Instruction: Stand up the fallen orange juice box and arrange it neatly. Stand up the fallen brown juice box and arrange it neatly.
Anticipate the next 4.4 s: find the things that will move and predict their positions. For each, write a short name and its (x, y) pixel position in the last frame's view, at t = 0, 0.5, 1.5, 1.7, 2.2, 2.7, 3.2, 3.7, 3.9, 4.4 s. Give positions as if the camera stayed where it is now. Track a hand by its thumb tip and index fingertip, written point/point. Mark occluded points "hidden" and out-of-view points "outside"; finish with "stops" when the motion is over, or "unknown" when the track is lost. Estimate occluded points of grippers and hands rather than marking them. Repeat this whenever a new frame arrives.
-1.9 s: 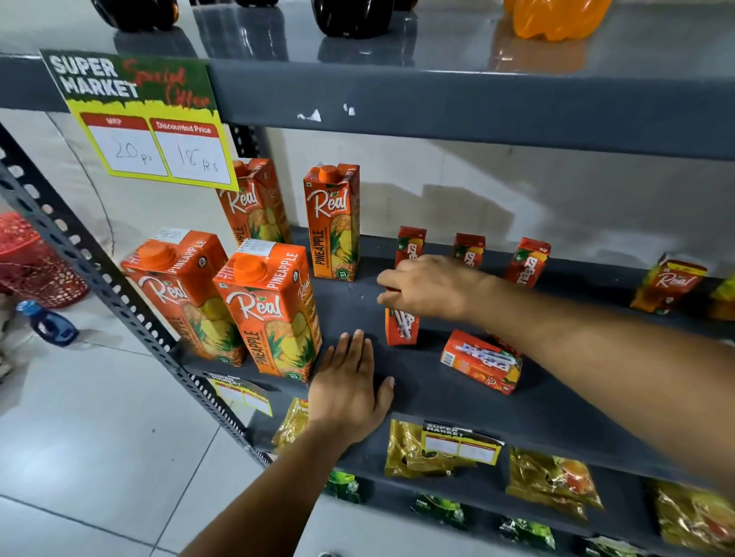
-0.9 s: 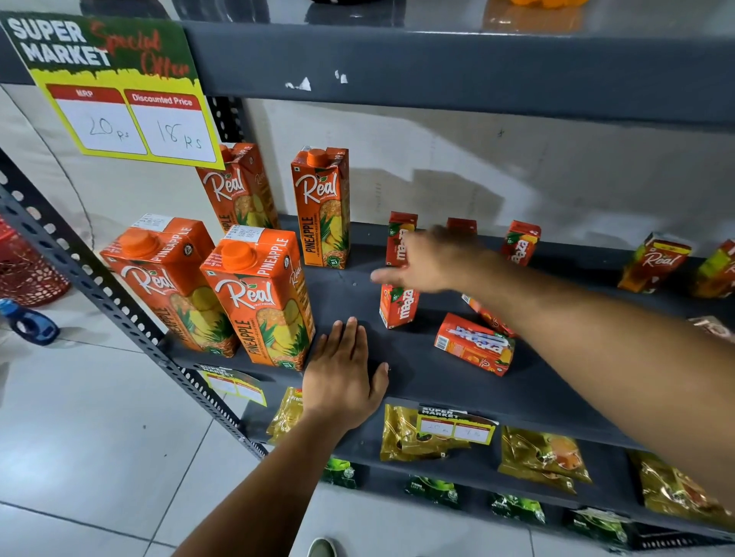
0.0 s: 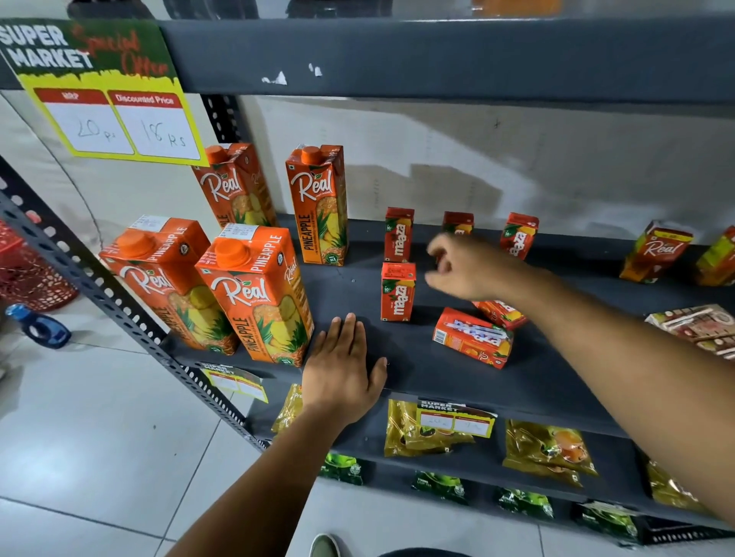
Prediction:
small orange Maaza juice box: (473, 336) (471, 328) (460, 305) stops
small orange Maaza juice box: (501, 310) (501, 310) (501, 310) (501, 310) (504, 298) (534, 303) stops
left hand: (380, 356)/(354, 324) (379, 357)/(353, 325) (380, 356)/(353, 324) (380, 356)/(354, 323) (447, 368)/(423, 335) (445, 368)/(418, 339) (447, 367)/(420, 335) (464, 374)/(441, 339) (570, 395)/(543, 352) (601, 387)/(567, 341)
right hand: (419, 284)/(426, 253) (488, 342)/(483, 310) (438, 290)/(482, 282) (430, 264)/(482, 265) (491, 330)/(517, 311) (548, 290)/(521, 280) (534, 302)/(536, 270) (611, 240)/(639, 214) (708, 322)/(709, 303) (693, 404)/(728, 373)

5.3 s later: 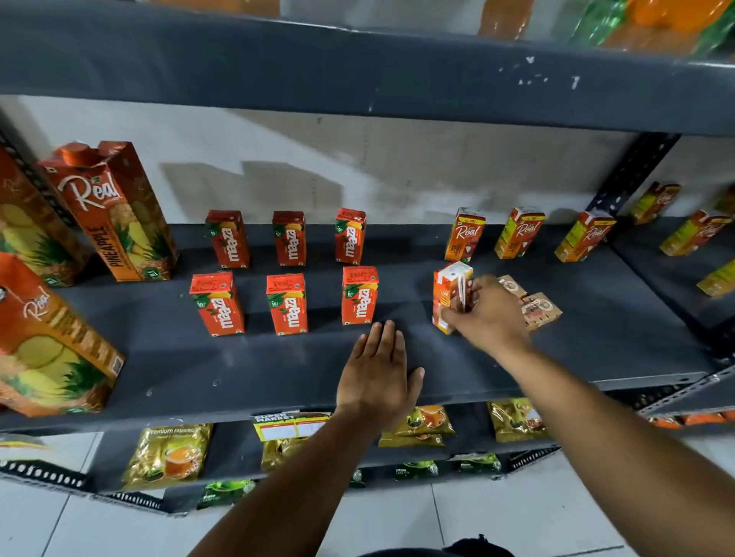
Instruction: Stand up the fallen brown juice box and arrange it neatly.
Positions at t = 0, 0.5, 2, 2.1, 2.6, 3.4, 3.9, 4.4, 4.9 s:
small brown Real juice box: (509, 288) hidden (493, 272) (492, 275) (487, 277) (491, 286) stops
small brown Real juice box: (537, 311) (537, 311) (537, 311) (537, 311) (537, 311) (527, 320) (567, 285) (570, 286) (557, 287)
left hand: (419, 365)/(396, 325) (423, 365)/(397, 324) (446, 364)/(413, 324) (447, 365)/(414, 326) (447, 365)/(413, 326) (446, 363)/(417, 326) (482, 367)/(442, 329) stops
right hand: (436, 311)/(463, 298) (445, 276)/(485, 247) (483, 267)/(506, 242) (482, 271)/(507, 247) (487, 274)/(485, 241) (540, 333)/(513, 290) (548, 295)/(575, 276) (547, 279)/(591, 262) (577, 271)/(544, 252)

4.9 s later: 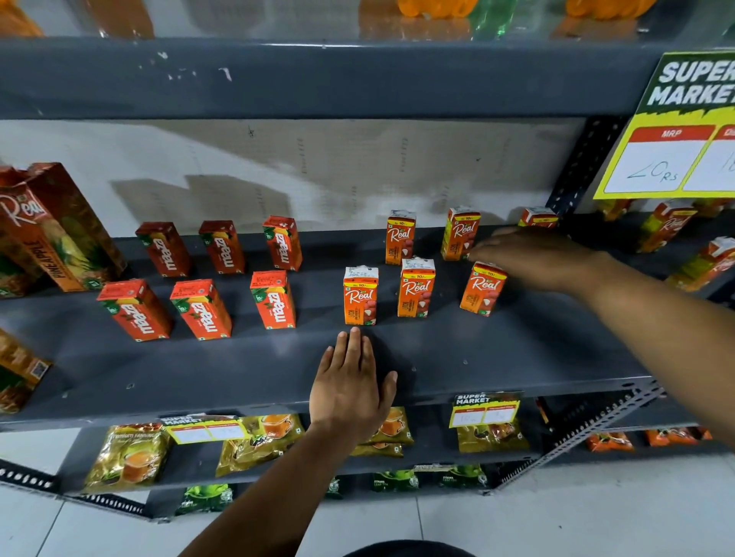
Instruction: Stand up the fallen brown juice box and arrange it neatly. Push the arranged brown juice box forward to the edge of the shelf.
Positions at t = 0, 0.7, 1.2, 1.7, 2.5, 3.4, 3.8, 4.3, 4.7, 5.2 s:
small brown Real juice box: (359, 295) (359, 295) (397, 288) (394, 287) (430, 298) (517, 338) (512, 336) (519, 339) (524, 340) (531, 343)
small brown Real juice box: (416, 287) (416, 287) (428, 286) (427, 286) (460, 297) (542, 338) (537, 336) (542, 339) (544, 338) (549, 339)
small brown Real juice box: (483, 288) (483, 288) (456, 288) (458, 283) (488, 293) (578, 335) (574, 335) (578, 337) (580, 337) (584, 337)
left hand: (391, 368)/(362, 333) (344, 281)/(328, 282) (400, 267)/(395, 274) (394, 264)/(389, 274) (440, 280)/(434, 287) (539, 380)/(495, 323) (529, 368)/(499, 324) (535, 369)/(501, 324) (548, 370)/(513, 327) (528, 317)/(515, 309)
right hand: (498, 269)/(466, 251) (507, 241)/(507, 249) (471, 249)/(462, 267) (476, 243)/(465, 254) (504, 258)/(491, 268) (643, 304)/(575, 302) (624, 306)/(558, 307) (636, 302)/(561, 306) (634, 305)/(562, 307) (607, 303)/(560, 311)

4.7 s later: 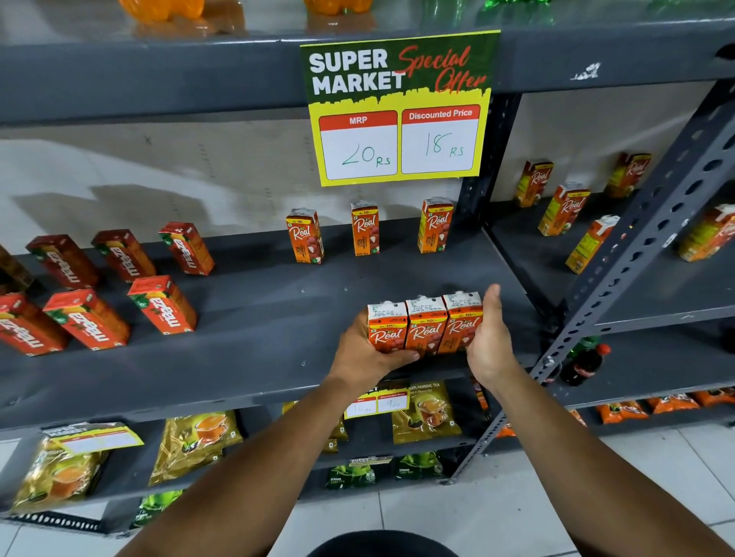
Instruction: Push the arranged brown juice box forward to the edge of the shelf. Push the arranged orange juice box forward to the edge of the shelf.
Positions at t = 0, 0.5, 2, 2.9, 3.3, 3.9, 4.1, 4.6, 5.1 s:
small orange Maaza juice box: (29, 325) (29, 325) (62, 323) (83, 322) (80, 325) (48, 372) (46, 379) stops
small orange Maaza juice box: (87, 319) (87, 319) (87, 319) (89, 318) (85, 320) (47, 373) (43, 380) stops
small orange Maaza juice box: (163, 304) (163, 304) (147, 309) (123, 311) (120, 313) (87, 367) (85, 374) stops
small brown Real juice box: (387, 327) (388, 330) hidden hidden (195, 350) stops
left hand: (421, 356)/(394, 316) (382, 305)/(390, 299) (13, 294)/(22, 299) (28, 289)/(36, 292) (26, 292)/(34, 298) outside/(7, 349) outside outside outside
right hand: (489, 287)/(451, 294) (480, 287)/(448, 298) (117, 284)/(126, 291) (108, 287)/(112, 291) (99, 292)/(111, 293) (65, 345)/(61, 349) (62, 350)/(66, 353) (45, 345)/(63, 347) (45, 343)/(60, 347)

